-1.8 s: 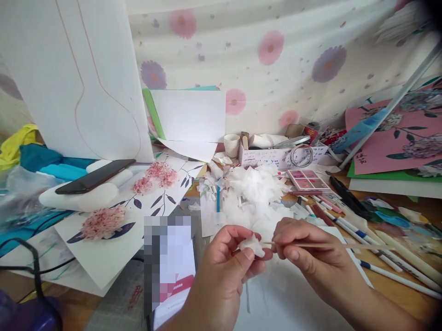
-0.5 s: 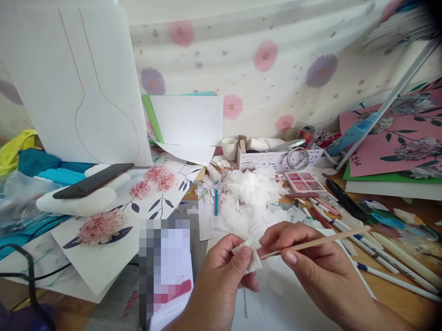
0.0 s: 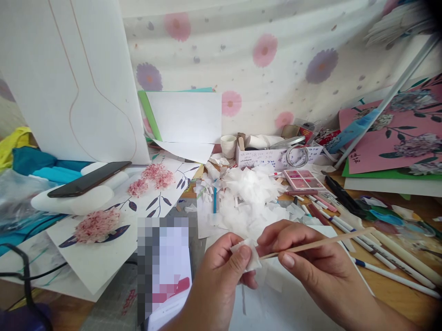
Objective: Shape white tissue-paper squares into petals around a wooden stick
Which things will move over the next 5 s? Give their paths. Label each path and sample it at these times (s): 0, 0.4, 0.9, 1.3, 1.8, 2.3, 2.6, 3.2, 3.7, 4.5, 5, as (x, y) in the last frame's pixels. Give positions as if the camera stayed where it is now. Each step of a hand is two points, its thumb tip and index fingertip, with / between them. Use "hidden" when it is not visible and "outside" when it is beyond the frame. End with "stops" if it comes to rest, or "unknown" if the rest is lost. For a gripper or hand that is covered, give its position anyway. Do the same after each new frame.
thin wooden stick: (317, 244) (319, 244) (318, 243) (322, 246) (323, 262) (328, 281) (317, 235) (319, 203) (323, 213) (299, 238) (302, 242)
small stack of white tissue squares: (248, 255) (248, 255) (247, 252) (243, 247) (244, 253) (243, 250) (247, 246) (244, 237) (241, 234) (244, 273) (247, 296)
white tissue square: hidden hidden hidden hidden hidden hidden (255, 241) (264, 214) (264, 232) (245, 244) (245, 254)
left hand: (250, 240)/(250, 257) (247, 242)/(249, 257) (251, 240)/(252, 256) (245, 247)/(240, 265) (246, 251)/(247, 261) (246, 251)/(245, 259) (245, 249)/(240, 257) (238, 244)/(233, 254) (234, 233)/(230, 244) (236, 232)/(233, 238) (237, 232)/(233, 242)
right hand: (280, 254)/(278, 257) (280, 255)/(278, 257) (277, 251)/(275, 259) (273, 250)/(269, 253) (270, 257)/(263, 260) (271, 262)/(261, 266) (274, 239)/(272, 244) (290, 204)/(289, 208) (291, 221)/(292, 224) (264, 241)/(264, 247) (269, 249)/(266, 254)

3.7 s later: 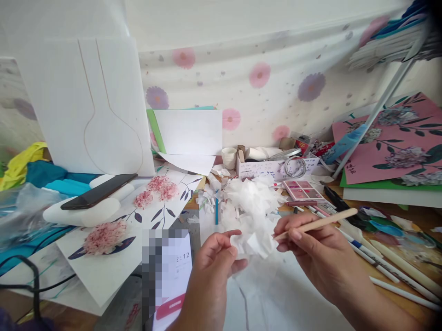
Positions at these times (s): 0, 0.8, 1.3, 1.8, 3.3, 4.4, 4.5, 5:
thin wooden stick: (316, 224) (296, 249) (298, 252) (296, 226) (288, 240) (267, 275) (274, 262) (302, 237)
small stack of white tissue squares: (242, 246) (246, 285) (249, 307) (249, 307) (249, 307) (253, 312) (255, 300) (256, 269)
white tissue square: (263, 243) (247, 255) (247, 265) hidden hidden hidden hidden hidden
left hand: (236, 244)/(232, 255) (238, 243)/(235, 249) (238, 244)/(235, 254) (239, 252)/(236, 227) (250, 251)/(246, 256) (236, 247)/(238, 241) (237, 248)/(240, 248) (255, 257)/(252, 274)
right hand: (288, 231)/(289, 235) (264, 252)/(264, 258) (268, 259)/(266, 264) (270, 236)/(271, 243) (262, 263)/(266, 271) (257, 297)/(261, 304) (258, 288)/(263, 293) (276, 254)/(276, 260)

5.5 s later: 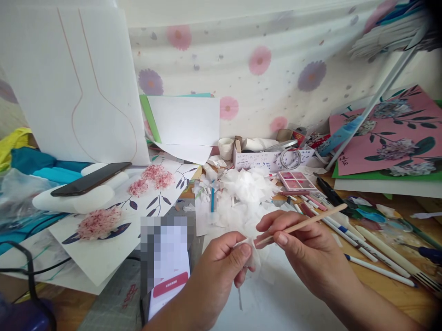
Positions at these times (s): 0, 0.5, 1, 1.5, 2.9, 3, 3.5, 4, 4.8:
thin wooden stick: (301, 224) (310, 231) (309, 231) (308, 230) (310, 235) (307, 237) (310, 198) (303, 222) (312, 236)
small stack of white tissue squares: (247, 252) (250, 257) (250, 258) (251, 258) (247, 252) (246, 251) (242, 243) (241, 251) (245, 249)
left hand: (252, 241)/(247, 264) (252, 246)/(250, 269) (251, 248)/(249, 270) (251, 247)/(248, 268) (240, 233)/(244, 262) (242, 236)/(246, 262) (240, 235)/(232, 254) (239, 234)/(238, 258) (247, 240)/(241, 246)
right hand: (276, 236)/(273, 236) (273, 242)/(269, 246) (272, 243)/(267, 248) (276, 241)/(273, 242) (271, 244)/(266, 251) (269, 246)/(264, 251) (280, 203)/(278, 207) (271, 232)/(270, 235) (273, 246)/(270, 247)

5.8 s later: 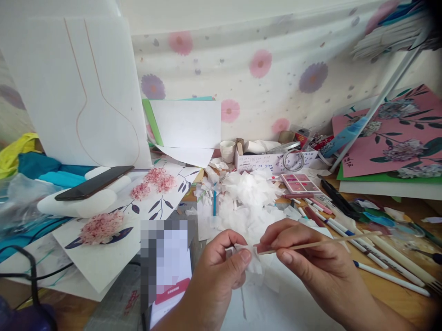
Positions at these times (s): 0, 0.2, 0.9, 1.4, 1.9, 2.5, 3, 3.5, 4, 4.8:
thin wooden stick: (319, 243) (321, 244) (316, 241) (313, 242) (313, 241) (310, 235) (300, 211) (309, 253) (307, 224) (316, 249)
small stack of white tissue squares: (250, 257) (250, 257) (251, 258) (246, 256) (244, 254) (244, 255) (248, 250) (240, 258) (238, 249) (238, 250)
left hand: (250, 246)/(244, 255) (250, 248)/(244, 255) (248, 244)/(242, 247) (258, 258)/(248, 263) (255, 253)/(248, 262) (252, 251)/(246, 251) (245, 247)/(246, 236) (243, 259)/(245, 239) (248, 252)/(245, 241) (247, 247)/(246, 253)
right hand: (278, 253)/(274, 260) (277, 252)/(273, 257) (276, 251)/(271, 257) (275, 252)/(272, 257) (276, 252)/(272, 256) (275, 246)/(272, 251) (272, 218)/(273, 224) (266, 260)/(264, 265) (272, 236)/(271, 243) (275, 258)/(271, 267)

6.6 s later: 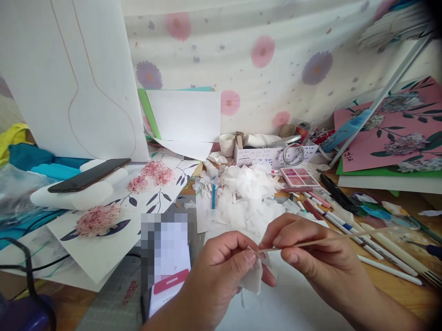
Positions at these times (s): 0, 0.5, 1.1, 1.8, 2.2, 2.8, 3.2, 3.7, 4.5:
thin wooden stick: (311, 244) (329, 248) (328, 244) (302, 212) (327, 239) (341, 258) (342, 261) (321, 249) (314, 221)
small stack of white tissue squares: (253, 272) (253, 274) (253, 275) (235, 246) (240, 244) (241, 246) (243, 248) (238, 253) (243, 256)
left hand: (259, 250)/(259, 263) (258, 248)/(261, 264) (260, 248)/(263, 266) (236, 226)/(244, 229) (252, 242)/(246, 242) (252, 241)/(242, 250) (254, 241)/(242, 249) (265, 262)/(247, 255) (244, 248)/(237, 258)
right hand: (283, 255)/(280, 255) (280, 260)/(274, 258) (284, 258)/(277, 255) (267, 221)/(267, 228) (279, 241)/(276, 240) (278, 262)/(272, 260) (273, 259)/(268, 260) (271, 252)/(266, 254) (270, 224)/(270, 230)

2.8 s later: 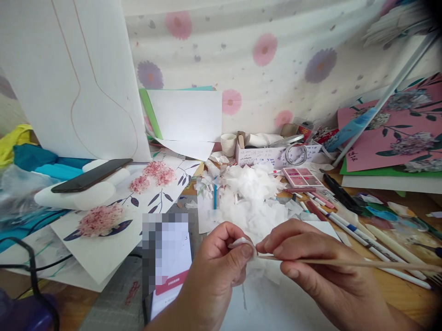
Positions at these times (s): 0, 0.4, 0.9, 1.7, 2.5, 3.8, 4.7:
thin wooden stick: (349, 263) (350, 266) (327, 253) (319, 223) (358, 262) (355, 258) (353, 265)
small stack of white tissue squares: (244, 248) (246, 250) (240, 255) (246, 258) (249, 259) stops
left hand: (255, 243)/(244, 251) (256, 243)/(245, 250) (268, 265)/(249, 257) (247, 250)/(240, 260) (266, 261)/(260, 266) (269, 264)/(265, 272) (267, 263)/(262, 271)
right hand: (282, 265)/(276, 264) (277, 262)/(272, 264) (274, 255)/(270, 257) (273, 225)/(273, 231) (302, 275)/(291, 267) (299, 274)/(288, 272) (292, 274)/(282, 277)

